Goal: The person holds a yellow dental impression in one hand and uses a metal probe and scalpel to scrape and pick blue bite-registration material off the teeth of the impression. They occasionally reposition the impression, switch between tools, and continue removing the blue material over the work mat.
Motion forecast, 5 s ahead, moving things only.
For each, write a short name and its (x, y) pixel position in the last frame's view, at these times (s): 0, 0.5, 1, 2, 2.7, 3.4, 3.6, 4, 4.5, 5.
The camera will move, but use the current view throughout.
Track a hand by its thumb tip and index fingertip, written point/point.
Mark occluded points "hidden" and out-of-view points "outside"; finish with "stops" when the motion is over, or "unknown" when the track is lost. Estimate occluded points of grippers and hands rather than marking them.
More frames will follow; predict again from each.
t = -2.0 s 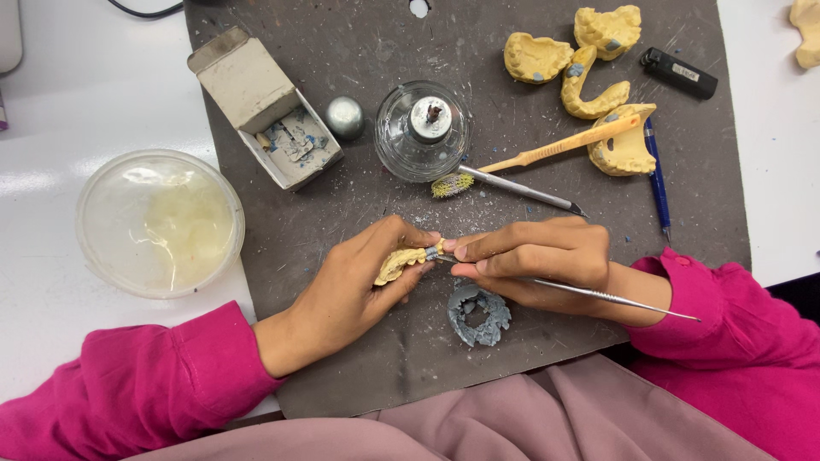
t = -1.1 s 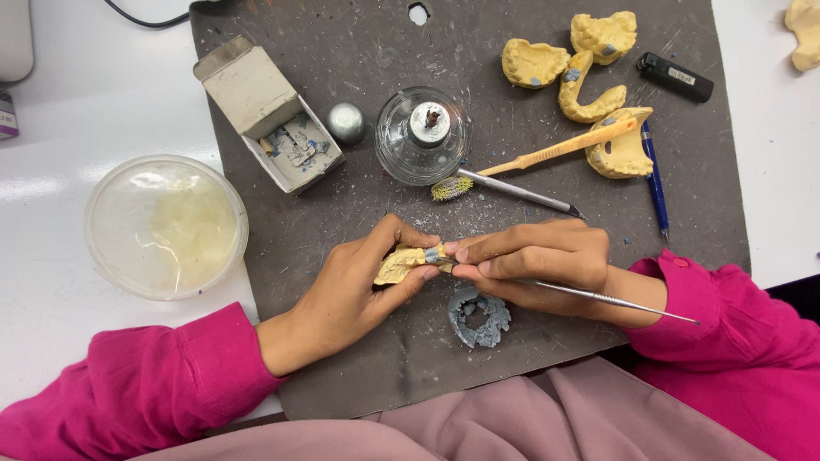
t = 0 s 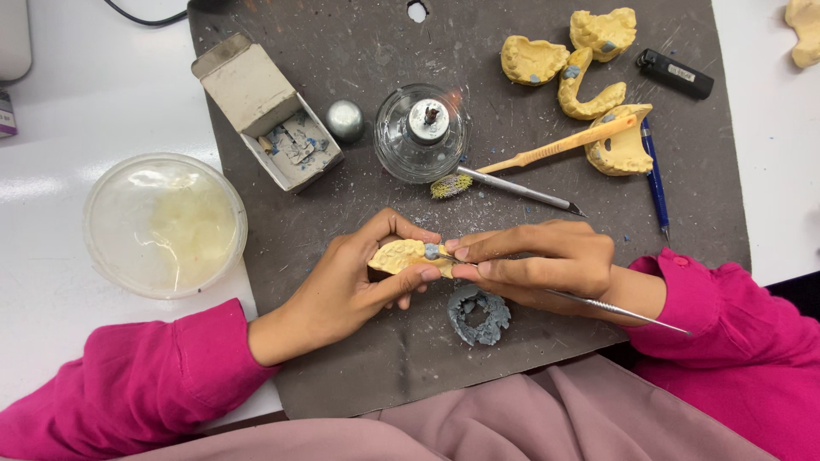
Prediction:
yellow partial dental cast with blue tooth: (409, 257) (406, 250) (411, 255) (421, 251) (421, 251) (422, 252) (422, 251) (424, 251) (430, 263) (431, 267)
thin double-ended metal probe: (566, 296) (573, 265) (569, 271) (568, 284) (569, 279) (569, 275) (568, 273) (569, 272) (578, 277) (576, 294)
left hand: (429, 273)/(434, 246) (430, 281)/(433, 240) (423, 271)/(422, 251) (421, 257)/(426, 237) (417, 251)/(430, 241) (417, 248)/(439, 244) (417, 246)/(441, 244) (422, 252)/(439, 245) (431, 273)/(431, 255) (433, 278)/(431, 252)
right hand: (465, 277)/(480, 265) (470, 267)/(499, 253) (473, 275)/(504, 262) (470, 286)/(497, 272) (469, 282)/(500, 270) (469, 285)/(495, 271) (469, 283)/(495, 268) (472, 283)/(499, 274) (480, 278)/(513, 266) (474, 295)/(501, 280)

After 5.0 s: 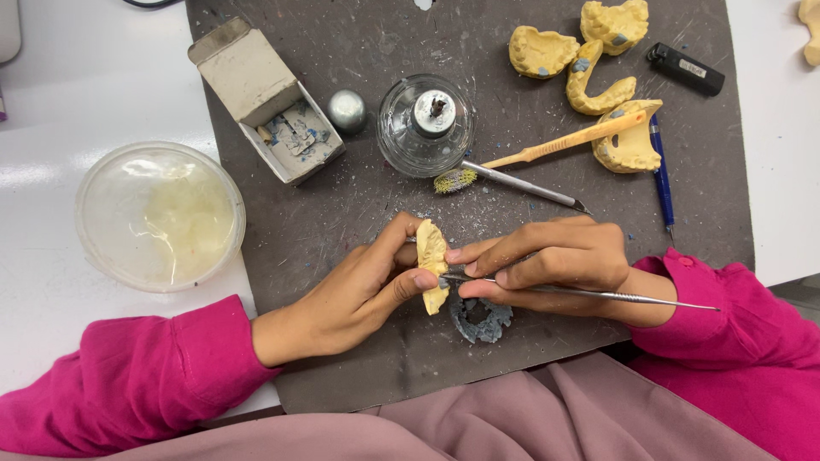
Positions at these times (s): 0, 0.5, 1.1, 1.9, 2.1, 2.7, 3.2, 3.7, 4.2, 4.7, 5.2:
yellow partial dental cast with blue tooth: (432, 262) (432, 265) (432, 263) (428, 257) (429, 257) (419, 261) (417, 257) (402, 236) stops
thin double-ended metal probe: (579, 292) (578, 291) (577, 292) (575, 291) (576, 295) (583, 274) (553, 287) (598, 180) (600, 167) (541, 216) (547, 203)
orange toothbrush: (543, 150) (543, 150) (543, 150) (543, 150) (543, 150) (543, 150) (543, 150) (545, 152) (559, 158) (501, 208) (521, 187)
left hand: (435, 274)/(433, 247) (433, 270)/(436, 251) (428, 264)/(437, 249) (428, 256)/(437, 241) (425, 259)/(435, 247) (432, 276)/(416, 235) (435, 276)/(422, 235) (402, 257)/(403, 212) (406, 255)/(399, 221) stops
right hand: (475, 292)/(504, 276) (471, 301)/(503, 283) (470, 301)/(502, 285) (468, 291)/(498, 274) (469, 291)/(498, 279) (487, 269)/(520, 249) (471, 275)/(486, 268) (530, 165)/(528, 143) (556, 165)/(563, 136) (485, 219)/(496, 200) (489, 204)/(499, 189)

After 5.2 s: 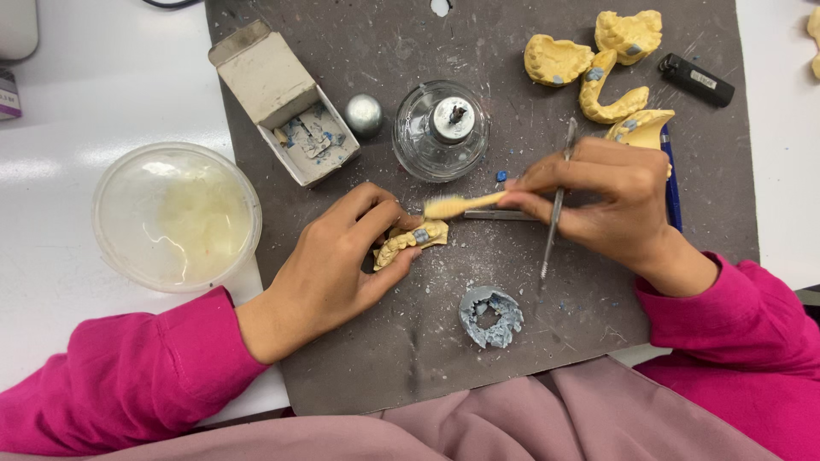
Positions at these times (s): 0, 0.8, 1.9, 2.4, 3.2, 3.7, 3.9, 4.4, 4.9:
yellow partial dental cast with blue tooth: (410, 241) (409, 238) (410, 238) (410, 246) (417, 244) (426, 235) stops
thin double-ended metal probe: (556, 209) (530, 233) (603, 187) (661, 183) (593, 244) (599, 223) (569, 245) (567, 257) (560, 254)
orange toothbrush: (532, 193) (499, 215) (565, 160) (581, 152) stops
left hand: (412, 256)/(407, 224) (404, 261)/(398, 225) (426, 261)/(399, 221) (426, 297)/(411, 208) (424, 293)/(422, 200) (416, 264)/(429, 214) (410, 259)/(427, 219) (411, 259)/(432, 215) (408, 257)/(434, 214)
right hand: (498, 209)/(509, 194) (486, 224)/(491, 204) (553, 165)/(567, 146) (591, 142)/(574, 122) (505, 234)/(501, 221) (535, 212)/(574, 193) (509, 236)/(538, 221) (502, 248)/(529, 242) (496, 248)/(525, 244)

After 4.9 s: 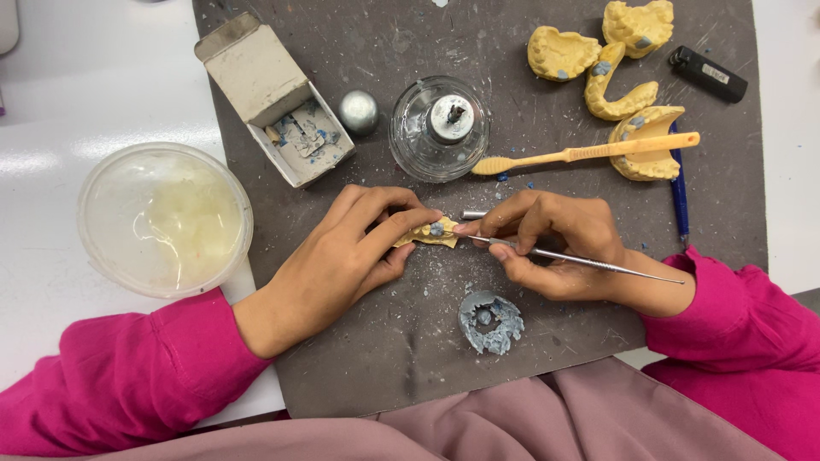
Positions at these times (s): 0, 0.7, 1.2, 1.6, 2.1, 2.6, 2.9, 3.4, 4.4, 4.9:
yellow partial dental cast with blue tooth: (427, 233) (425, 234) (425, 233) (423, 234) (425, 234) (428, 232) (419, 234) (394, 226) (421, 240) (423, 239)
thin double-ended metal probe: (561, 256) (559, 252) (563, 249) (557, 248) (560, 245) (560, 248) (545, 251) (551, 207) (572, 229) (565, 255)
left hand: (406, 258)/(433, 214) (405, 258)/(429, 215) (406, 259)/(428, 217) (405, 259)/(427, 216) (405, 254)/(430, 214) (405, 255)/(432, 212) (394, 257)/(421, 214) (369, 258)/(411, 225) (409, 264)/(424, 224) (412, 265)/(430, 221)
right hand: (496, 249)/(526, 244) (500, 243)/(529, 238) (498, 241)/(526, 238) (496, 240)/(527, 239) (499, 239)/(525, 234) (497, 241)/(526, 238) (482, 251)/(512, 247) (497, 211)/(516, 201) (480, 243)/(506, 225) (473, 252)/(495, 239)

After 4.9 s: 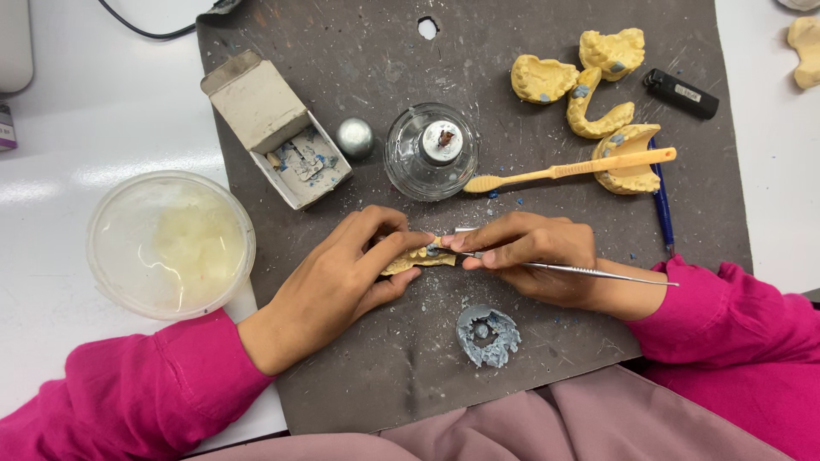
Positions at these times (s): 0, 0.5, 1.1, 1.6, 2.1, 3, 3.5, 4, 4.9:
thin double-ended metal probe: (559, 268) (560, 261) (560, 254) (560, 266) (562, 265) (562, 260) (570, 259) (642, 216) (536, 173)
left hand: (409, 282)/(426, 238) (410, 281)/(424, 239) (410, 282)/(424, 240) (409, 283)/(422, 237) (408, 284)/(421, 237) (409, 286)/(422, 239) (418, 283)/(430, 233) (413, 266)/(430, 227) (415, 274)/(439, 218)
right hand: (470, 268)/(490, 254) (471, 266)/(492, 253) (472, 264)/(491, 253) (471, 267)/(486, 255) (472, 265)/(487, 254) (470, 267)/(491, 253) (479, 261)/(502, 241) (543, 255)/(548, 232) (535, 241)/(541, 218)

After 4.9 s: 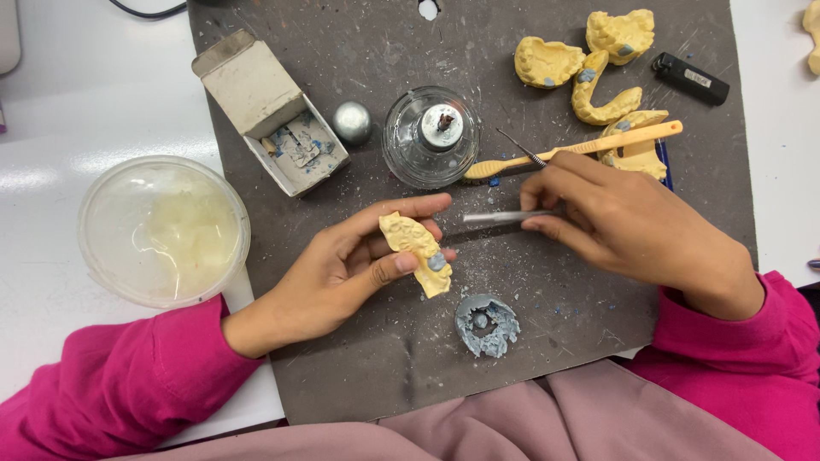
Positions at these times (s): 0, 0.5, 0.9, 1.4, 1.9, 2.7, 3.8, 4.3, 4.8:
yellow partial dental cast with blue tooth: (416, 252) (416, 249) (426, 263) (427, 270) (428, 271) (429, 273) (426, 264) stops
thin double-ended metal probe: (538, 161) (538, 213) stops
silver-handled scalpel: (530, 215) (615, 245) (540, 313) (535, 320) (538, 326) (544, 334) (551, 322) (543, 333) (544, 333)
left hand: (414, 263)/(439, 206) (413, 248)/(446, 208) (421, 267)/(452, 227) (428, 284)/(454, 233) (430, 284)/(454, 232) (430, 281)/(459, 232) (417, 260)/(452, 230) stops
right hand: (537, 231)/(543, 207) (545, 273)/(577, 237) (488, 304)/(491, 296) (499, 325)/(494, 318) (498, 328)/(491, 317) (479, 308)/(505, 314) (478, 302)/(504, 307) (483, 308)/(495, 307) (474, 301)/(502, 309)

